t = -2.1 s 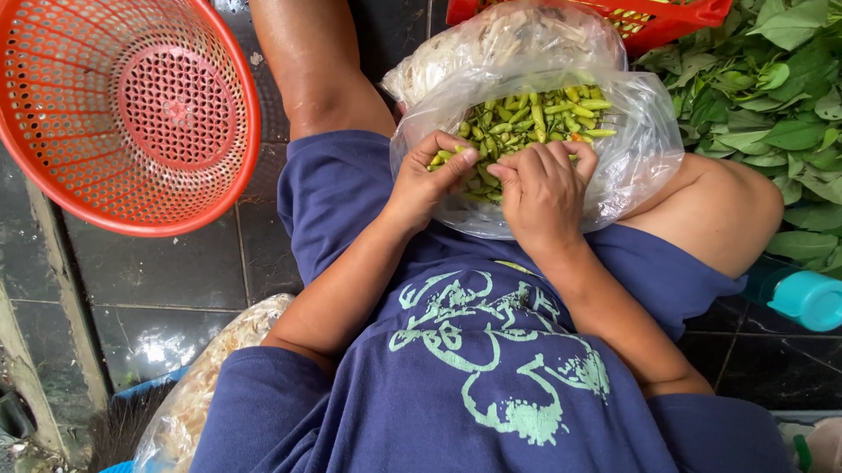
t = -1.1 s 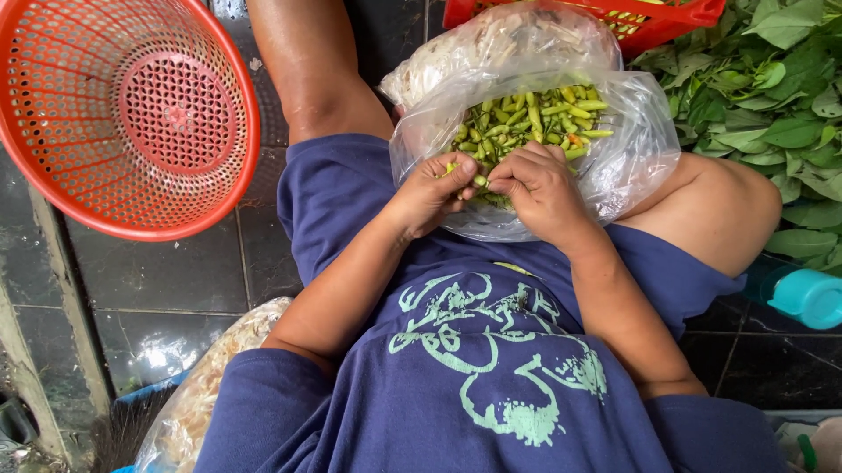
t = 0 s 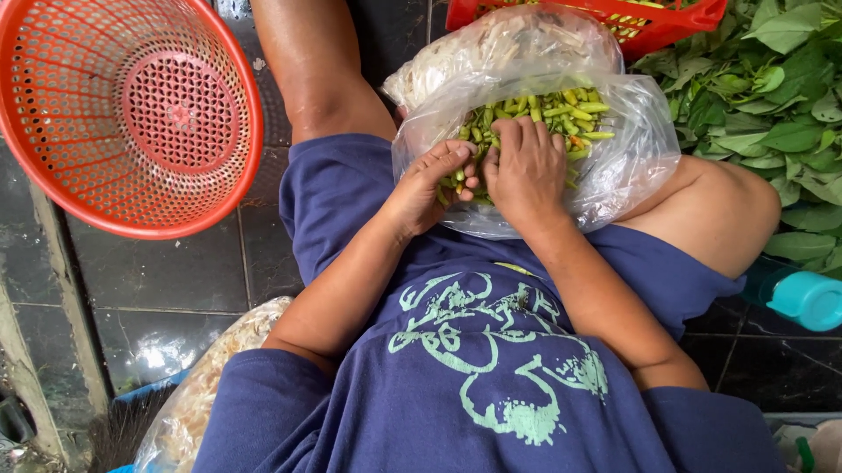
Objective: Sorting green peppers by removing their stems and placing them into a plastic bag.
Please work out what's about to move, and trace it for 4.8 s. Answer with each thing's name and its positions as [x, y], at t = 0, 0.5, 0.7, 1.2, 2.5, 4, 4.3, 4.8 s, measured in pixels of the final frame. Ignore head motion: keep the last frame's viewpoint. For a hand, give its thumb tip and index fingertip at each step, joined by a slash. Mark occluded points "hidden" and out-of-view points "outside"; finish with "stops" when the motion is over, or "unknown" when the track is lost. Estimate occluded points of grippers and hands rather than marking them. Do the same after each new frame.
first handful of small green peppers: [454, 180] [458, 176] [461, 183] [452, 177] [466, 201] [450, 165] [458, 174] [446, 168]
left hand: [464, 147]/[473, 149] [494, 188]/[483, 168] [497, 194]/[488, 182] [457, 145]/[465, 159] [491, 196]/[490, 196] [478, 158]/[478, 154] [476, 156]/[477, 165] [450, 135]/[458, 145]
right hand: [495, 150]/[496, 128] [490, 174]/[498, 176] [490, 176]/[497, 188] [507, 107]/[516, 105] [489, 176]/[489, 184] [475, 183]/[492, 175] [481, 180]/[492, 185] [521, 150]/[516, 142]

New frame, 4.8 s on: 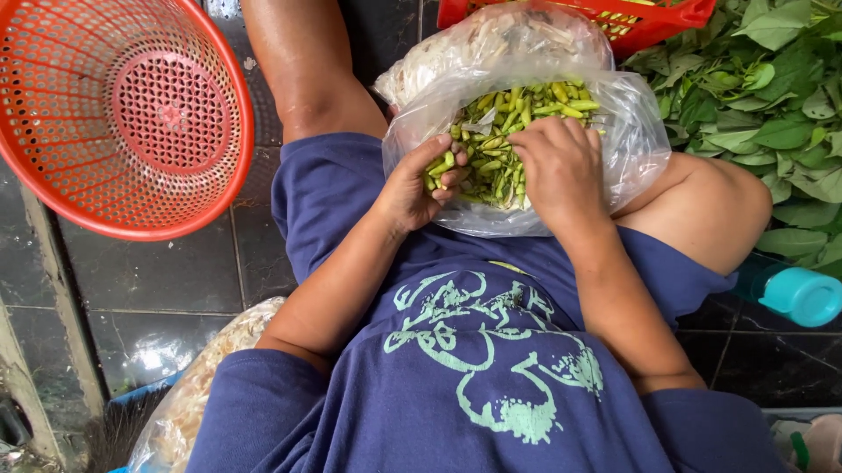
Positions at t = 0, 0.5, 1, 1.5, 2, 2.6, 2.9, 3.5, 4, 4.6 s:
first handful of small green peppers: [441, 167] [449, 179] [453, 175] [449, 170] [445, 169] [418, 172] [413, 173] [440, 184] [402, 184] [420, 195]
left hand: [445, 135]/[452, 144] [466, 151]/[468, 147] [480, 168]/[481, 169] [461, 161]/[466, 151] [443, 146]/[461, 136] [423, 136]/[423, 145] [414, 132]/[419, 146] [476, 182]/[470, 174] [400, 153]/[404, 152] [420, 162]/[433, 166]
right hand: [516, 149]/[511, 140] [509, 144]/[512, 135] [483, 162]/[488, 159] [498, 146]/[503, 132] [481, 149]/[494, 141] [467, 145]/[471, 134] [460, 146]/[474, 138] [478, 185]/[486, 186] [429, 143]/[444, 131] [452, 149]/[468, 139]

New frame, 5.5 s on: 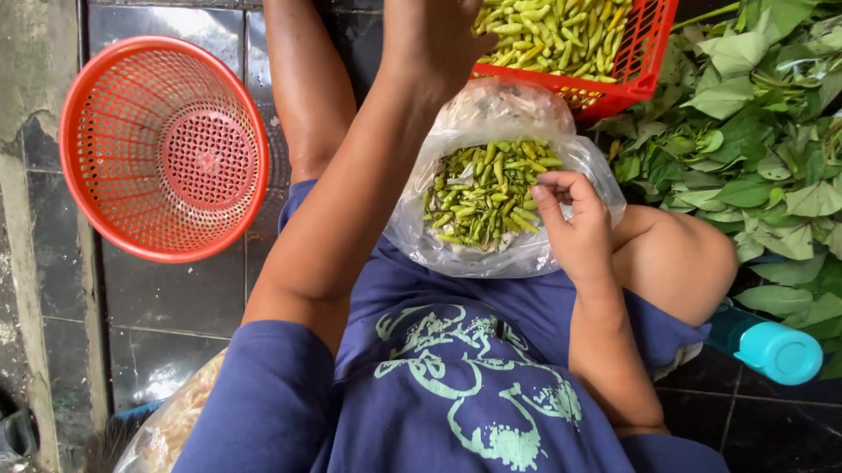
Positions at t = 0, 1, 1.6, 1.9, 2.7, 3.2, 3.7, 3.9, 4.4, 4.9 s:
second handful of small green peppers: hidden hidden [382, 211] [382, 214] [375, 223] [367, 223] [369, 217] [368, 217] [391, 215] [384, 224]
right hand: [536, 193]/[541, 179] [432, 195]/[438, 189] [426, 186]/[437, 179] [423, 192]/[428, 183] [424, 227]/[425, 216] [412, 234]/[422, 221] [417, 194]/[415, 190] [430, 201]/[425, 193] [417, 213]/[423, 198] [431, 227]/[429, 218]

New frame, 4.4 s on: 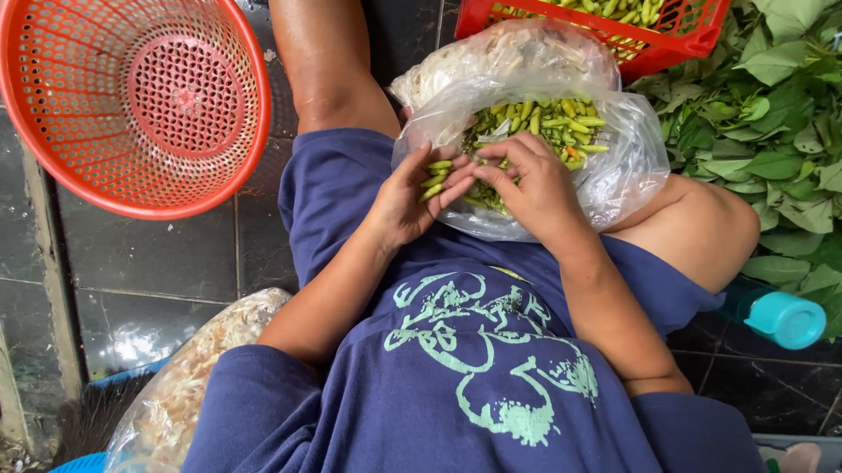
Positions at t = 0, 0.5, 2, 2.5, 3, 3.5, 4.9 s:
second handful of small green peppers: [435, 177] [426, 187] [432, 180] [452, 170] [445, 171] [447, 189] [438, 173]
left hand: [426, 143]/[454, 149] [439, 163]/[448, 155] [437, 154]/[447, 151] [470, 171]/[470, 164] [466, 164]/[466, 170] [456, 156]/[457, 170] [435, 138]/[453, 150]
right hand: [471, 178]/[477, 161] [479, 193]/[477, 183] [467, 182]/[470, 185] [480, 175]/[476, 162] [475, 183]/[485, 181] [510, 203]/[507, 196] [493, 157]/[485, 159]

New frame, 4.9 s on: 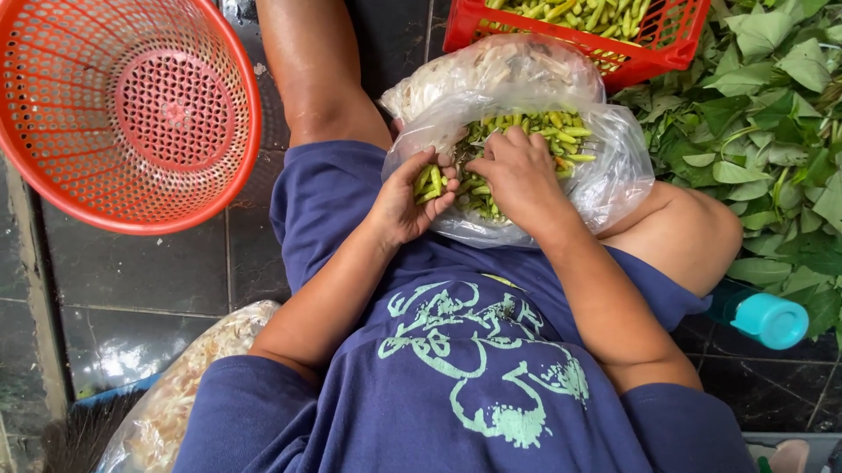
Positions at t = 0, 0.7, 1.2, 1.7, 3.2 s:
left hand: [426, 148]/[444, 160] [441, 155]/[452, 163] [454, 162]/[462, 161] [431, 158]/[446, 151] [456, 167]/[458, 177]
right hand: [484, 166]/[476, 168] [476, 164]/[479, 159] [482, 173]/[476, 169] [463, 200]/[469, 190] [484, 175]/[481, 175]

